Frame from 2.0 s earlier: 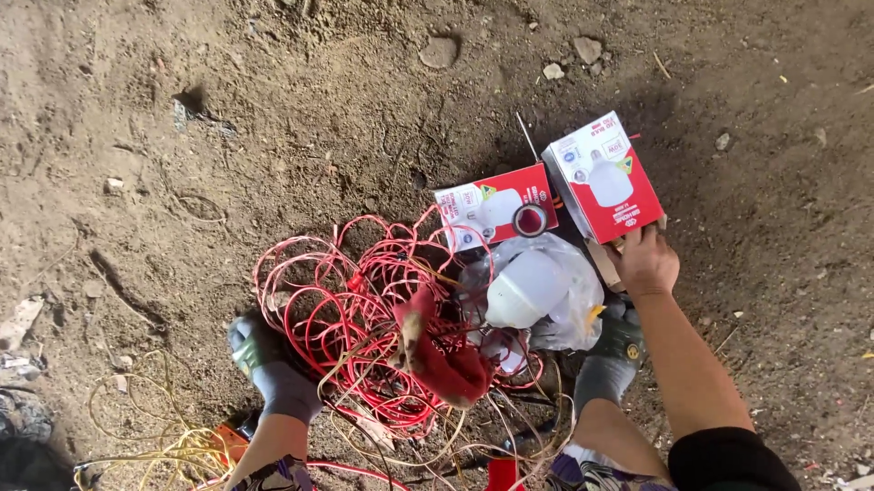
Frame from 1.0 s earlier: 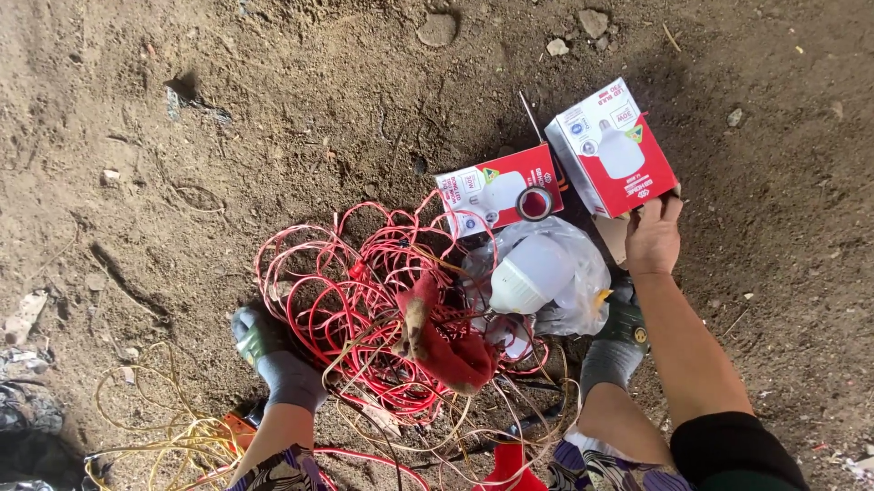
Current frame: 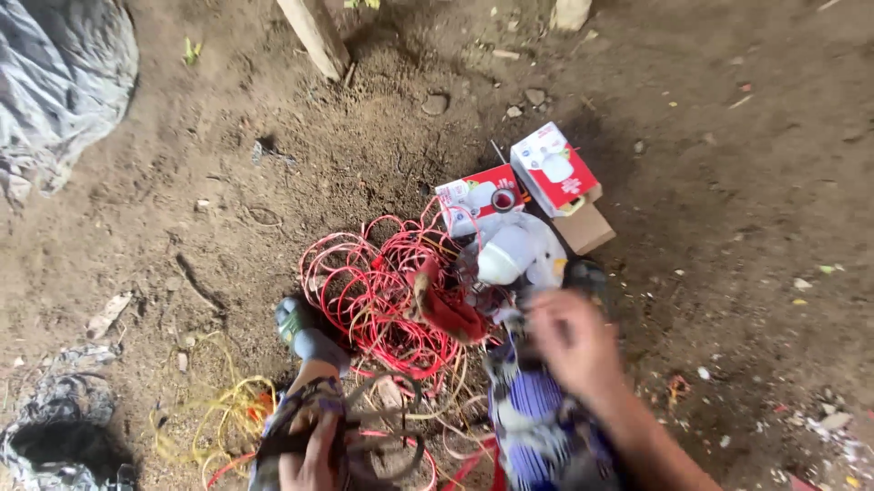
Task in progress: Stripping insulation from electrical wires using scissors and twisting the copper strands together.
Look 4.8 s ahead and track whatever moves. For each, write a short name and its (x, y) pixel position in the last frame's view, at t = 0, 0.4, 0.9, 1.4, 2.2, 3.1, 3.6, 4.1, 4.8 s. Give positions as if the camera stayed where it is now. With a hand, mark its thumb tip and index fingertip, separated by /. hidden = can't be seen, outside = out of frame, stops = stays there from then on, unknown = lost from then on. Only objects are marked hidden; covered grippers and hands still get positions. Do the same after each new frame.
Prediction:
large metal scissors with grey-green handles: (371, 413) (346, 438) (332, 429) (426, 442) (445, 447) (480, 423) (451, 445) (452, 438) (454, 450)
thin beige electrical wire: (430, 398) (440, 428) outside outside outside outside outside outside outside
left hand: (322, 423)/(330, 417) (311, 407)/(321, 404) (257, 449)/(276, 417) (333, 406)/(327, 404) (369, 418)/(364, 406) (377, 422)/(369, 421) (383, 413)/(384, 409) (380, 417)/(377, 412) (387, 421)/(381, 420)
right hand: (539, 327)/(538, 303) (369, 452)/(331, 424) (362, 444)/(340, 407) outside/(427, 399) (438, 475)/(448, 420) (464, 436)/(480, 396) (446, 465)/(455, 414) (452, 458)/(458, 411) (451, 474)/(455, 422)

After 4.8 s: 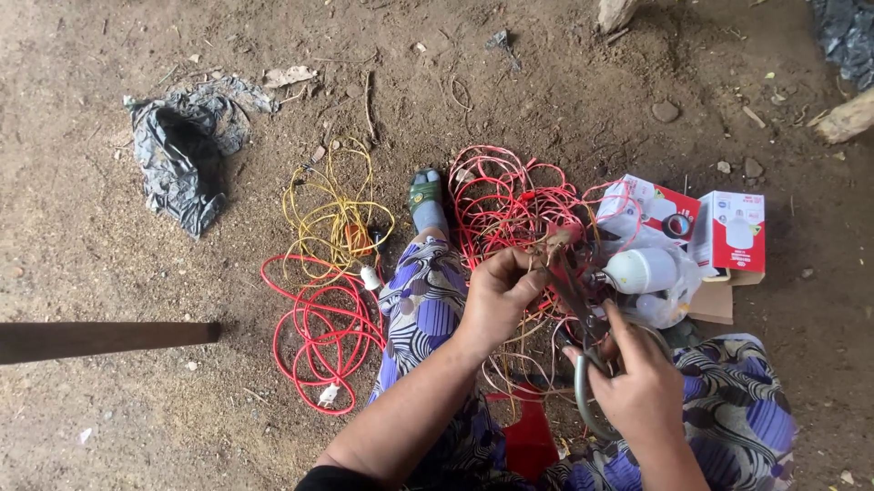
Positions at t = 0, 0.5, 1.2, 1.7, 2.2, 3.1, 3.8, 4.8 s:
large metal scissors with grey-green handles: (593, 327) (631, 314) (599, 321) (590, 324) (597, 334) (613, 340) (612, 334) (662, 307)
thin beige electrical wire: (523, 355) (539, 354) (529, 354) (530, 356) (532, 356) (530, 353) (530, 353) (555, 357)
left hand: (543, 278)/(540, 274) (547, 284)/(551, 273) (544, 279)/(546, 273) (538, 282)/(548, 282) (536, 276)/(538, 271) (542, 281)/(541, 283) (529, 282)/(540, 276) (590, 320)/(584, 315)
right hand: (574, 351)/(611, 301) (609, 335)/(647, 289) (581, 343)/(622, 297) (573, 350)/(606, 302) (579, 369)/(599, 315) (593, 364)/(642, 313) (608, 362)/(644, 312) (605, 311)/(626, 290)

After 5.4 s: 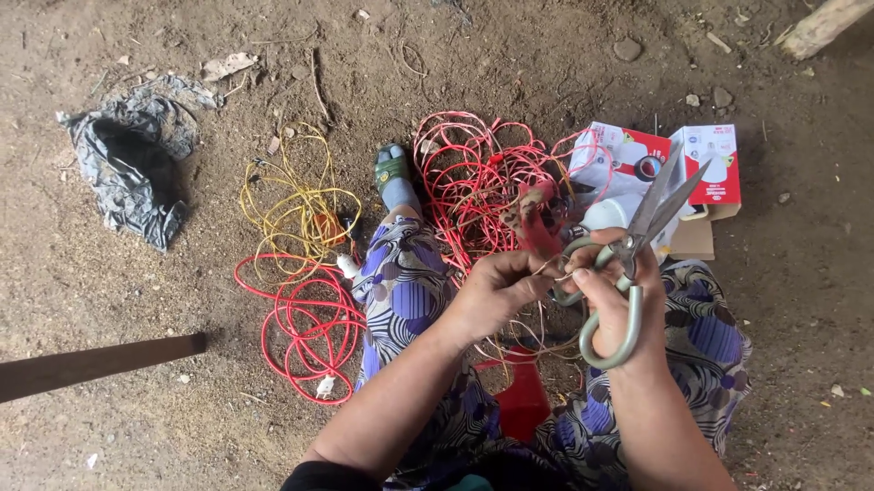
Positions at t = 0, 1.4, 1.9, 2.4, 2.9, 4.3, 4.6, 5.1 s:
large metal scissors with grey-green handles: (630, 248) (591, 268) (558, 295) (578, 286) (557, 296) (566, 287) (607, 277) (572, 289)
thin beige electrical wire: (530, 325) (515, 330) (509, 330) (514, 329) (512, 332) (515, 326) (522, 329) (510, 328)
left hand: (551, 285)/(554, 280) (511, 251)/(512, 249) (506, 246)/(508, 238) (515, 252)/(516, 248) (514, 254)/(514, 248) (513, 253)/(522, 243) (510, 249)/(519, 240) (506, 247)/(513, 239)
right hand: (578, 269)/(595, 237) (579, 287)/(603, 244) (552, 318)/(566, 265) (564, 306)/(585, 258) (551, 321)/(568, 271) (557, 313)/(584, 261) (583, 303)/(602, 262) (563, 314)/(583, 262)

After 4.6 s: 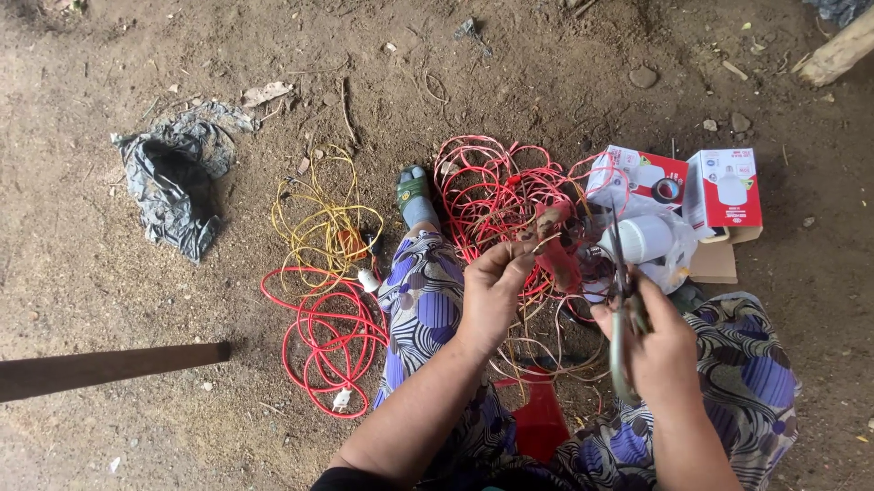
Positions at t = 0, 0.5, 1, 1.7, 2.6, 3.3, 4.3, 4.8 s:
large metal scissors with grey-green handles: (624, 289) (589, 301) (587, 305) (588, 311) (601, 297) (595, 288) (616, 286) (625, 278)
thin beige electrical wire: (539, 338) (527, 337) (528, 338) (532, 341) (559, 351) (552, 353) (545, 342) (548, 341)
left hand: (527, 261)/(536, 251) (524, 259)/(530, 251) (523, 263)/(527, 267) (521, 267)/(526, 273) (563, 296)/(559, 297) (564, 300)/(565, 292) (555, 288)/(559, 287) (566, 304)/(563, 307)
right hand: (600, 315)/(619, 274) (581, 326)/(599, 274) (586, 328)/(596, 280) (579, 343)/(594, 290) (586, 290)/(606, 266) (590, 290)/(610, 252) (583, 292)/(618, 257) (591, 291)/(622, 255)

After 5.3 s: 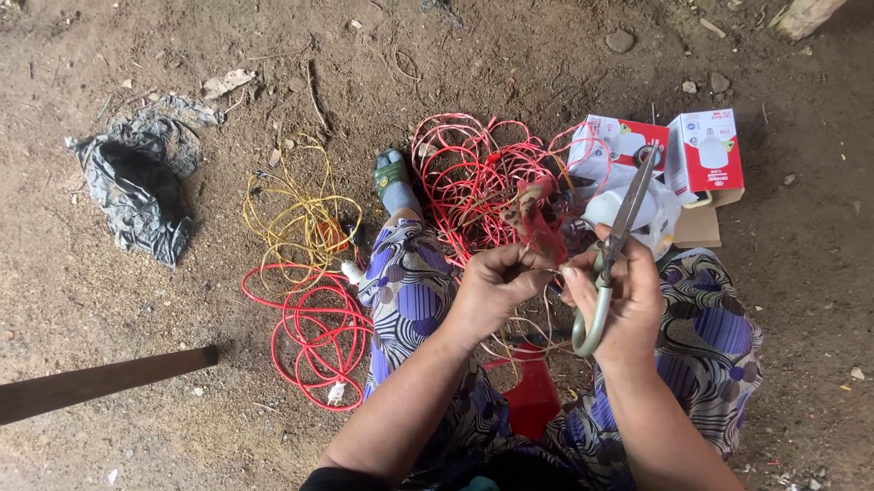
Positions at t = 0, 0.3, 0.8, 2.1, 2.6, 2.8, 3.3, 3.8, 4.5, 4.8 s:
large metal scissors with grey-green handles: (606, 258) (609, 260) (611, 269) (543, 320) (545, 320) (547, 320) (554, 317) (545, 307) (555, 309) (559, 318)
thin beige electrical wire: (530, 322) (531, 322) (529, 319) (477, 328) (476, 329) (481, 326) (488, 324) stops
left hand: (552, 279)/(550, 272) (557, 276)/(553, 265) (557, 278)/(550, 268) (481, 247)/(479, 239) (474, 246)/(463, 242) (476, 246)/(470, 237) (483, 245)/(481, 243) (487, 243)/(485, 246) stops
right hand: (571, 269)/(602, 226) (572, 267)/(606, 228) (572, 272)/(609, 238) (650, 348)/(511, 331) (652, 333)/(513, 338) (656, 332)/(517, 340) (663, 320)/(519, 337) (638, 346)/(513, 316) (604, 358)/(534, 304) (527, 366)/(557, 270)

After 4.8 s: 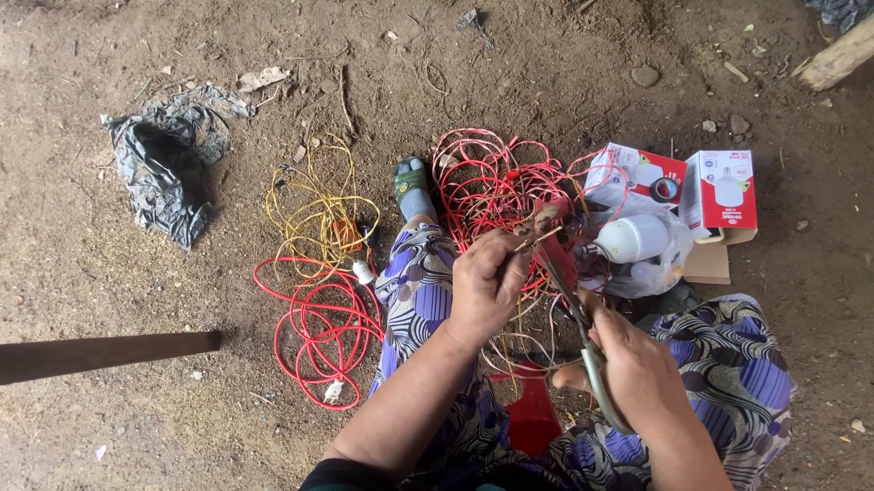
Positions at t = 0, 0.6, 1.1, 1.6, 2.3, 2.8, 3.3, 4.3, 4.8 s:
large metal scissors with grey-green handles: (587, 334) (604, 326) (603, 314) (590, 319) (634, 302) (671, 288) (669, 282) (592, 296) (585, 305)
thin beige electrical wire: (523, 337) (531, 337) (531, 336) (530, 339) (540, 341) (569, 340) (568, 346) (531, 339) (533, 340)
left hand: (524, 254)/(526, 252) (526, 253)/(521, 264) (525, 257)/(522, 269) (536, 260)/(538, 259) (555, 260)/(566, 255) (594, 291)/(595, 288) (596, 293)/(596, 298) (535, 257)/(535, 260) (536, 260)/(535, 261)
right hand: (552, 378)/(587, 287) (577, 341)/(613, 279) (595, 317)/(610, 282) (576, 344)/(571, 304) (598, 323)/(603, 286) (615, 296)/(651, 254) (614, 295)/(646, 254) (575, 324)/(604, 270) (568, 331)/(594, 279)

